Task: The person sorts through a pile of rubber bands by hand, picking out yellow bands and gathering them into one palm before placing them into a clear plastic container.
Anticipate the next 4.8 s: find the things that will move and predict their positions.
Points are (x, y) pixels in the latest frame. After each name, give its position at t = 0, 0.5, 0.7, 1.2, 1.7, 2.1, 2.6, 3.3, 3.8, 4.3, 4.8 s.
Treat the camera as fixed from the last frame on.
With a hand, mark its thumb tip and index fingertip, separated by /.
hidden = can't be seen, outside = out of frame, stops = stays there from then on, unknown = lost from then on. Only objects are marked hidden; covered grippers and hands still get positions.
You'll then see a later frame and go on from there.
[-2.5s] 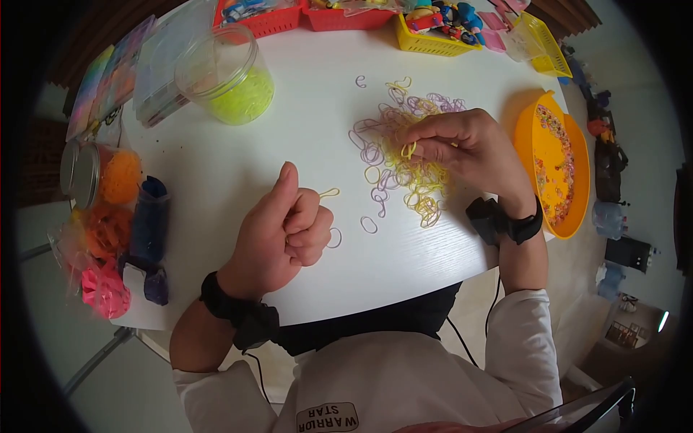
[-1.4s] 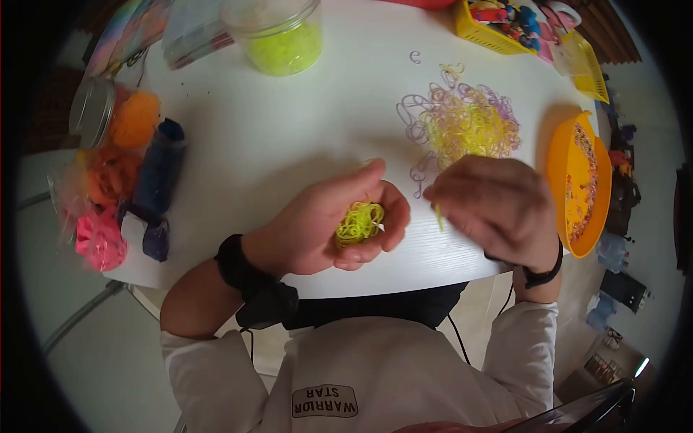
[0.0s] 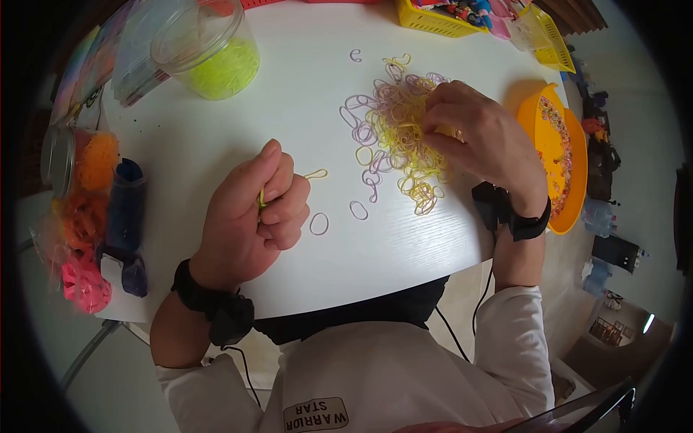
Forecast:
bunch of neon yellow rubber bands: (262, 201) (268, 204) (269, 204) (271, 204) (270, 204) (270, 203) (270, 203) (307, 216) (298, 212) (280, 219) (271, 223)
yellow rubber band: hidden (440, 125) (439, 131) (448, 133) (451, 128) (441, 123) (453, 130) (401, 167) (353, 202) (304, 192) (283, 201)
right hand: (434, 139)/(436, 128) (448, 129)/(445, 119) (448, 130)/(436, 114) (456, 128)/(437, 128) (463, 132)/(436, 102) (451, 118)/(433, 112) (460, 130)/(442, 127) (408, 177)/(395, 149) (358, 192)/(348, 174) (461, 102)/(453, 94) (452, 100)/(448, 89)

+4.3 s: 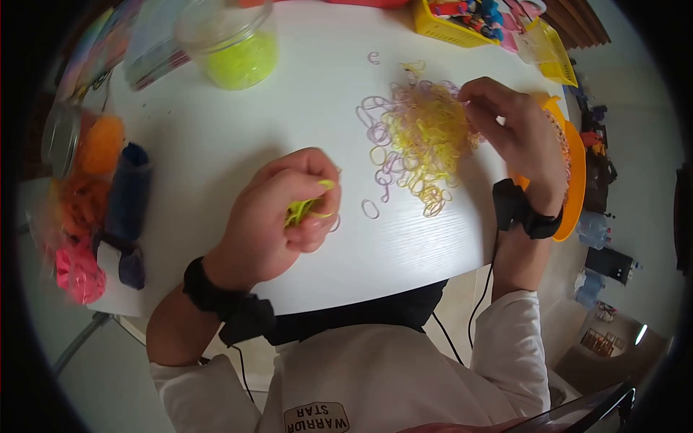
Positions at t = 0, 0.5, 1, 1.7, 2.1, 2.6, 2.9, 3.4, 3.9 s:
bunch of neon yellow rubber bands: (300, 211) (290, 214) (293, 225) (291, 222) (297, 234) (294, 229) (293, 230) (292, 230) (302, 229)
yellow rubber band: (326, 185) (303, 193) hidden hidden hidden hidden hidden hidden hidden
yellow rubber band: hidden hidden hidden hidden (469, 124) (451, 130) (466, 127) (461, 133) (446, 150)
left hand: (320, 183)/(321, 200) (311, 168)/(290, 203) (316, 206)/(284, 204) (316, 201)/(333, 189) (334, 177)/(349, 202) (332, 179)/(343, 200) (332, 179)/(344, 200) (334, 179)/(345, 200) (339, 182)/(352, 207)
right hand: (474, 109)/(467, 101) (465, 107)/(461, 97) (464, 112)/(461, 102) (465, 118)/(458, 109) (468, 127)/(466, 118) (458, 133)/(455, 120) (467, 127)/(455, 114) (454, 142)/(456, 128) (448, 153)/(441, 137)

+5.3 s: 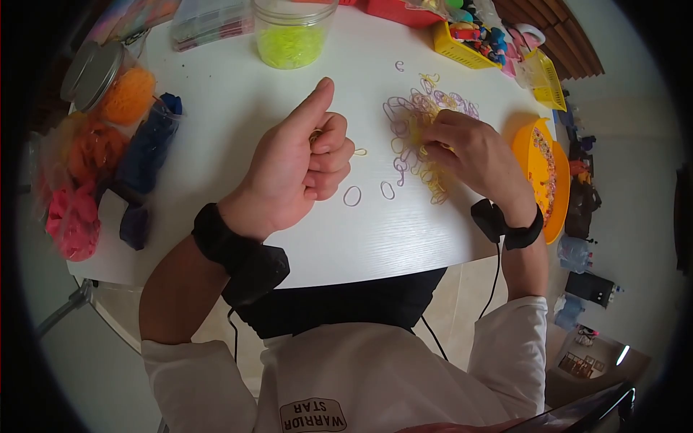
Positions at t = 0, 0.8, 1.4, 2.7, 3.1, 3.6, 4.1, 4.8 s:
bunch of neon yellow rubber bands: (315, 136) (344, 185) hidden (372, 212) (345, 198) hidden hidden (366, 204)
left hand: (324, 82)/(305, 149) (361, 124)/(380, 170) (345, 99)/(315, 160) (386, 164)/(397, 214) (360, 131)/(337, 182) (359, 130)/(346, 181) (354, 128)/(345, 181) (379, 148)/(394, 196)
right hand: (432, 148)/(432, 140) (380, 191)/(374, 169) (455, 122)/(446, 110) (413, 218)/(404, 197) (484, 124)/(479, 114) (464, 126)/(457, 112) (481, 122)/(478, 115) (410, 210)/(395, 180)

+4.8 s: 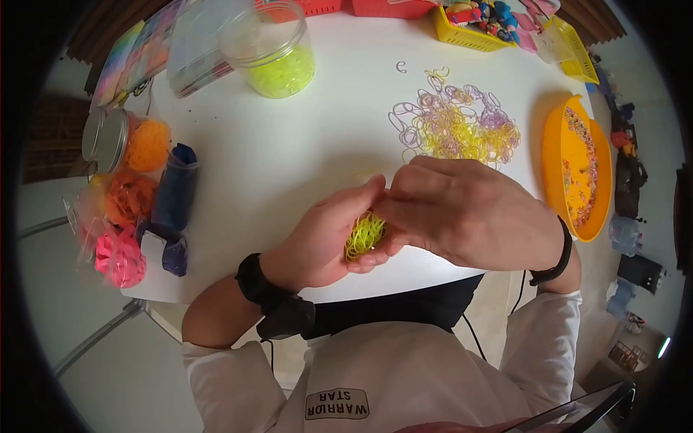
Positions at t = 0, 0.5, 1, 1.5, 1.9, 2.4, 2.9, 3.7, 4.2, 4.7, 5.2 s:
bunch of neon yellow rubber bands: (366, 234) (329, 194) (337, 198) (333, 200) (333, 201) (334, 202) (374, 242) hidden hidden hidden hidden
yellow rubber band: hidden hidden hidden (497, 134) (493, 126) (478, 124) (393, 228) hidden hidden hidden hidden
left hand: (376, 173)/(394, 223) (343, 144)/(336, 185) (354, 164)/(354, 190) (353, 159)/(346, 187) (354, 158)/(345, 186) (356, 162)/(346, 186) (386, 193)/(412, 226) (153, 10)/(160, 82) outside unknown
right hand: (410, 238)/(387, 212) (491, 124)/(484, 115) (467, 137)/(471, 132) (492, 126)/(488, 119) (489, 121)/(479, 114) (482, 129)/(478, 117) (422, 244)/(406, 227) (510, 87)/(493, 82) (511, 81)/(490, 78) (504, 87)/(488, 81) (490, 161)/(479, 149)

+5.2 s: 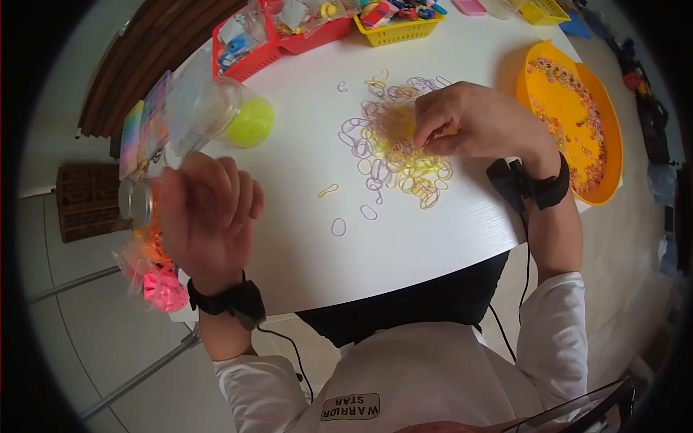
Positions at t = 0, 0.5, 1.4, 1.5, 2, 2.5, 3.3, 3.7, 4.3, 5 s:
yellow rubber band: hidden hidden (366, 206) (361, 205) (335, 203) hidden hidden hidden hidden hidden
yellow rubber band: hidden hidden hidden hidden hidden hidden hidden (382, 185) (378, 198) (318, 207)
left hand: (142, 186)/(209, 176) (199, 187)/(279, 162) (368, 214)/(373, 207) (367, 213)/(372, 213) (323, 204)/(324, 208) (314, 199)/(297, 209) (300, 180)/(302, 212) (367, 213)/(370, 208) (367, 210)/(368, 213) (308, 201)/(302, 206)
right hand: (435, 148)/(421, 140) (434, 156)/(424, 153) (379, 205)/(374, 200) (377, 207)/(373, 202) (425, 120)/(422, 114) (431, 144)/(429, 134) (420, 146)/(415, 138) (392, 186)/(388, 177) (393, 195)/(387, 186) (448, 115)/(444, 109)

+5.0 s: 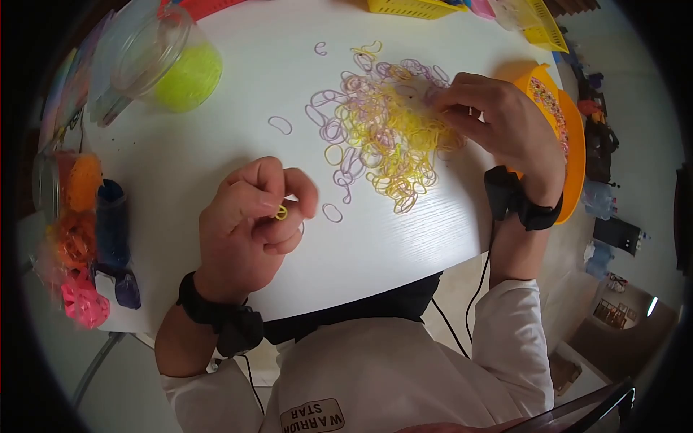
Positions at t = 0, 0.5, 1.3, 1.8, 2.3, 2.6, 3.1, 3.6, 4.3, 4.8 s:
yellow rubber band: (280, 212) hidden hidden hidden hidden hidden (284, 202) (299, 207) (276, 186) hidden
yellow rubber band: hidden hidden hidden hidden hidden hidden hidden (356, 204) (294, 191) (250, 183)
yellow rubber band: hidden hidden hidden hidden hidden hidden (409, 191) (382, 199) (410, 148) hidden
pale yellow rubber band: hidden hidden hidden hidden hidden hidden hidden (383, 208) (406, 250) (406, 250)
left hand: (267, 203)/(256, 209) (266, 208)/(266, 201) (182, 134)/(210, 193) (186, 130)/(222, 191) (187, 131)/(226, 191) (196, 134)/(235, 191) (331, 214)/(329, 200) (344, 215)/(340, 202) (313, 178)/(320, 180) (241, 167)/(246, 184)
right hand: (450, 114)/(446, 106) (429, 122)/(424, 109) (452, 95)/(438, 86) (442, 128)/(434, 121) (425, 131)/(423, 120) (428, 136)/(420, 124) (395, 197)/(384, 188) (371, 210)/(361, 196) (407, 159)/(398, 146) (449, 129)/(432, 119)

